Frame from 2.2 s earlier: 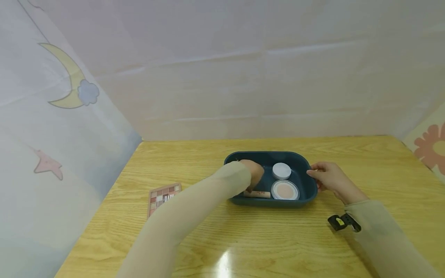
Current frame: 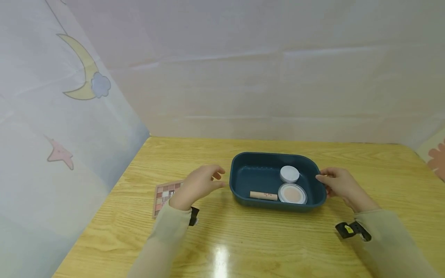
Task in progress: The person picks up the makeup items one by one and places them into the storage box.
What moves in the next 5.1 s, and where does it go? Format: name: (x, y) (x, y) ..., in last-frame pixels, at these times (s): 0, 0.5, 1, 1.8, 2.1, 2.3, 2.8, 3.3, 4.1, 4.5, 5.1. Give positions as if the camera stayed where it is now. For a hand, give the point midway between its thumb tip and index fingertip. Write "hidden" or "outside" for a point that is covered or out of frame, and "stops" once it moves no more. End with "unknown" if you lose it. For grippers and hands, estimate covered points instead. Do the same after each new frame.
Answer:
pink eyeshadow palette: (170, 198) (170, 198) (170, 198) (171, 198) (171, 198) (171, 198) (173, 196) (175, 197) (182, 190) (188, 186) (197, 183)
left hand: (231, 180) (215, 181) (198, 183) (175, 192) (176, 199) (177, 199) (183, 197) (186, 196) (195, 186) (200, 184) (209, 181)

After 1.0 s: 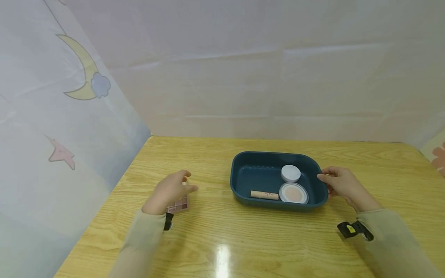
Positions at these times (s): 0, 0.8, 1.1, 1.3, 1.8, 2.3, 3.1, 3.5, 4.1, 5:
pink eyeshadow palette: (172, 198) (172, 198) (172, 198) (172, 197) (173, 196) (175, 197) (183, 190) (189, 186) (197, 183) (208, 177)
left hand: (198, 183) (176, 191) (177, 198) (178, 198) (184, 197) (187, 195) (195, 185) (201, 184) (209, 181) (221, 176)

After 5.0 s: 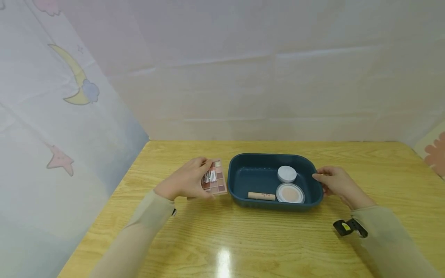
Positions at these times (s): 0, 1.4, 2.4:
pink eyeshadow palette: (205, 179) (222, 175) (236, 170)
left hand: (218, 178) (234, 174) (248, 170)

